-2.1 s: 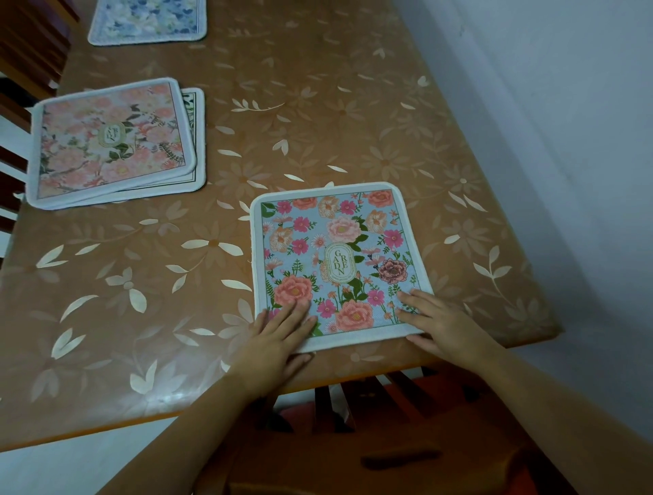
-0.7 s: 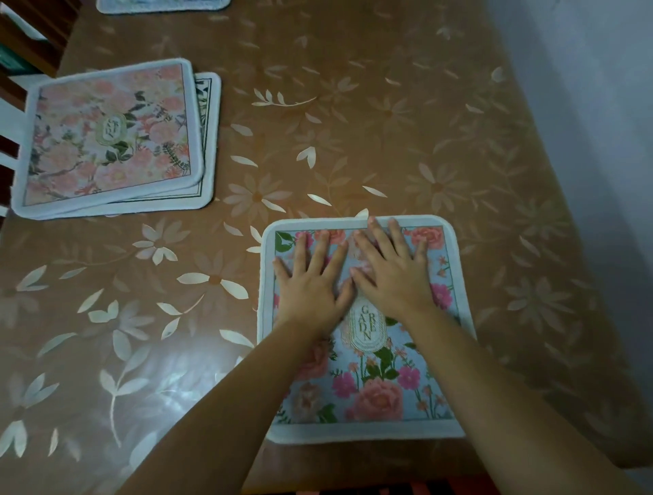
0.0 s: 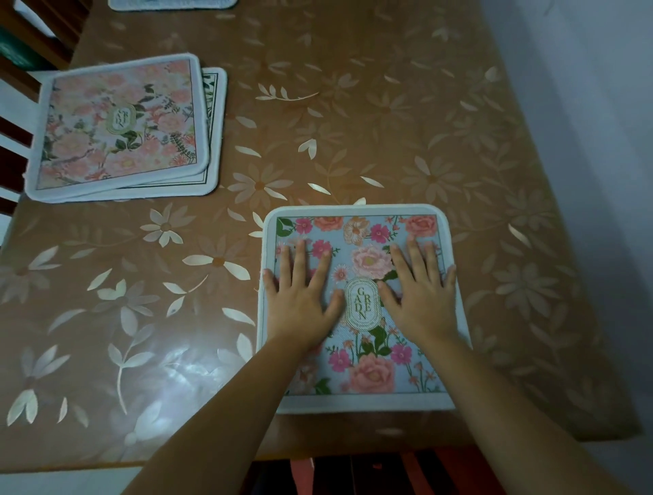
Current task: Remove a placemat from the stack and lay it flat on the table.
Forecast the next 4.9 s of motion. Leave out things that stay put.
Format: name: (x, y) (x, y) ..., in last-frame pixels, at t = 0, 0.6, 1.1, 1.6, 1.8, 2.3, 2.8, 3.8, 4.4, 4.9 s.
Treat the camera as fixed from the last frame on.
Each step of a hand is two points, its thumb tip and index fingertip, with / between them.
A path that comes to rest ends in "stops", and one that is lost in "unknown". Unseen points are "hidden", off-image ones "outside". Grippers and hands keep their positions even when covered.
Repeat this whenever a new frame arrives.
left hand: (340, 285)/(325, 246) (334, 329)/(325, 288) (278, 377)/(274, 338) outside/(44, 458) outside outside outside outside outside (38, 130)/(72, 120)
right hand: (377, 279)/(395, 245) (383, 330)/(399, 303) (329, 376)/(341, 337) outside/(88, 455) outside outside outside outside outside (22, 141)/(49, 134)

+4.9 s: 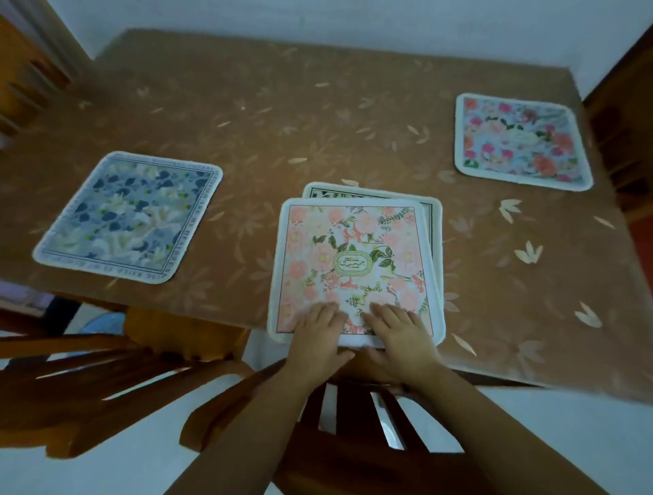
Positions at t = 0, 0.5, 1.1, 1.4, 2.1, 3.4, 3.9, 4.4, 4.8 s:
pink floral placemat: (353, 264) (353, 263) (356, 252) (345, 241) outside outside outside outside outside
left hand: (352, 347)/(347, 310) (345, 333)/(347, 314) (343, 282)/(344, 280) (327, 264)/(331, 253) outside outside outside outside outside
right hand: (369, 359)/(370, 324) (367, 341)/(366, 311) (386, 285)/(384, 283) (385, 252)/(381, 249) outside outside outside outside outside

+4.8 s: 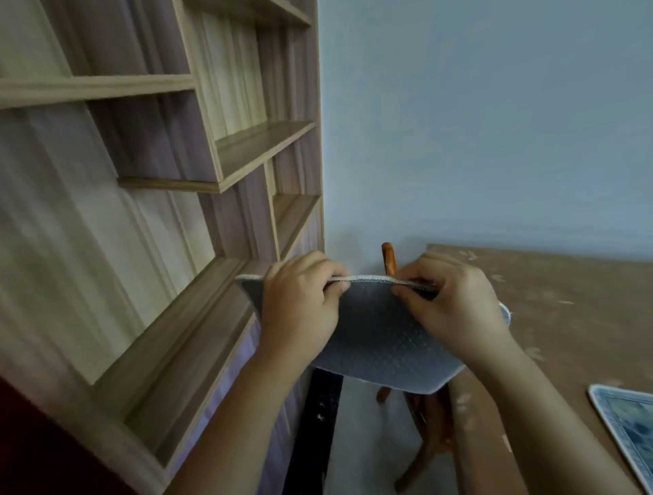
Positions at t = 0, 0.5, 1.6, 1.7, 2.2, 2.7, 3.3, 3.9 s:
pink floral placemat: (372, 331) (429, 239) (509, 232) (521, 229) (513, 288) (515, 305) (511, 305) (505, 283)
left hand: (342, 280)/(343, 277) (415, 193)/(416, 189) (515, 213)/(516, 211) (527, 210)/(528, 209) (482, 288)/(483, 287) (462, 305)/(465, 305) (455, 304)/(459, 302) (461, 283)/(466, 281)
right hand: (400, 286)/(396, 282) (459, 201)/(457, 196) (538, 224)/(538, 220) (553, 224)/(552, 220) (491, 308)/(493, 306) (469, 322)/(472, 319) (463, 327)/(468, 325) (476, 308)/(480, 304)

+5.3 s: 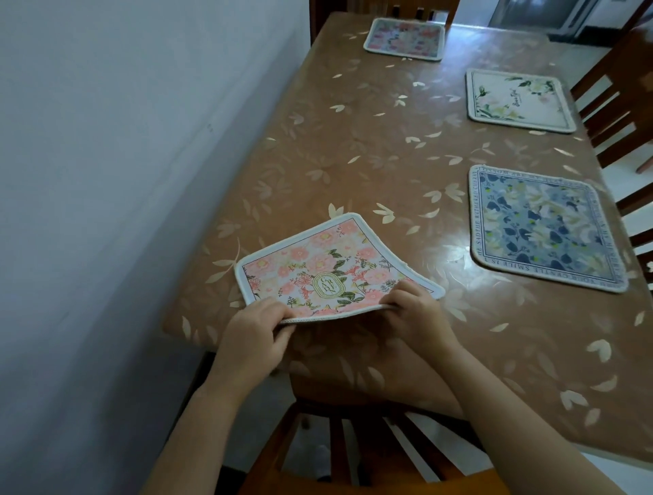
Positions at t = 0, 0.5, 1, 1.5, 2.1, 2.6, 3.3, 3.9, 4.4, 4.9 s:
pink floral placemat: (329, 284) (369, 265) (416, 192) (378, 265) (367, 279) (367, 282) (366, 282) (364, 277) (367, 280) (367, 281)
left hand: (291, 329)/(293, 323) (310, 274)/(315, 268) (354, 141)/(360, 139) (313, 307)/(318, 303) (304, 349)/(305, 347) (303, 351)/(305, 349) (301, 350)/(304, 349) (297, 347)/(299, 345) (308, 347)/(304, 343) (311, 351)/(303, 346)
right hand: (383, 314)/(385, 309) (436, 290)/(440, 282) (512, 176)/(518, 172) (415, 328)/(416, 328) (407, 363)/(402, 360) (410, 370)/(409, 366) (417, 373)/(419, 368) (417, 372)/(418, 367) (416, 373)/(420, 371) (417, 375)/(420, 373)

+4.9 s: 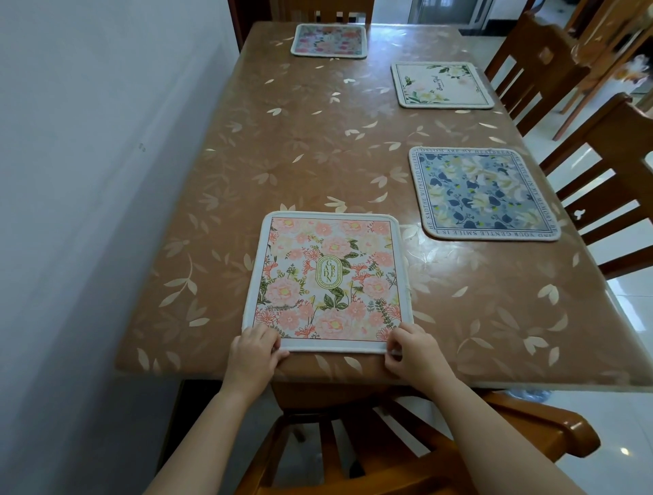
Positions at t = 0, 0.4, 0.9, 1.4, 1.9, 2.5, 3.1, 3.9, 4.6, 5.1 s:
left hand: (284, 353)/(274, 350) (285, 352)/(274, 349) (311, 339)/(309, 307) (322, 298)/(323, 271) (319, 246)/(313, 222) (305, 301)/(297, 274) (343, 331)/(336, 300) (610, 291)/(598, 255) outside outside
right hand: (392, 353)/(395, 350) (392, 353)/(394, 350) (358, 344)/(360, 316) (326, 295)/(335, 265) (336, 242)/(350, 218) (350, 307)/(365, 272) (370, 328)/(382, 291) (649, 304)/outside outside outside

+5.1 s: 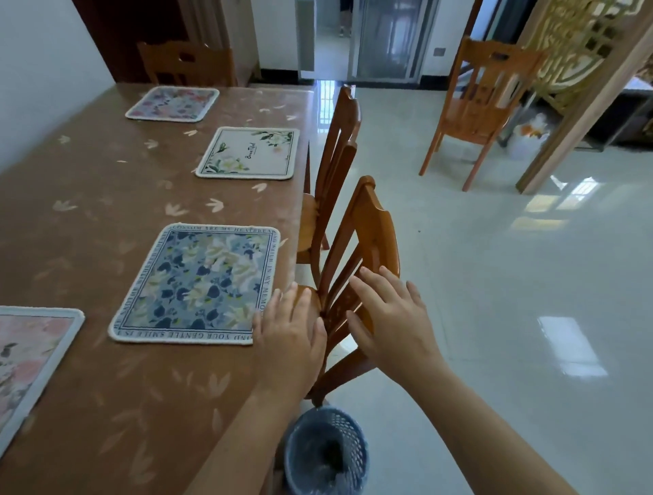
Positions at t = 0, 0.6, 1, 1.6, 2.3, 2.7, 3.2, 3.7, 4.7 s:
blue placemat with white lilies: (204, 279) (204, 279) (204, 279) (204, 279) (204, 279) (204, 279) (204, 279) (204, 279) (216, 258)
left hand: (318, 319)/(305, 290) (358, 281)/(332, 261) (403, 262)/(373, 248) (319, 245)/(297, 239) (270, 277)/(246, 281) (270, 281)/(246, 286) (273, 286)/(260, 286) (270, 284)/(259, 280) (276, 279)/(271, 272)
right hand: (344, 308)/(351, 277) (371, 260)/(359, 231) (413, 244)/(396, 220) (338, 206)/(318, 191) (280, 250)/(258, 243) (277, 263)/(255, 258) (274, 262)/(257, 254) (274, 260)/(263, 254) (284, 230)/(281, 227)

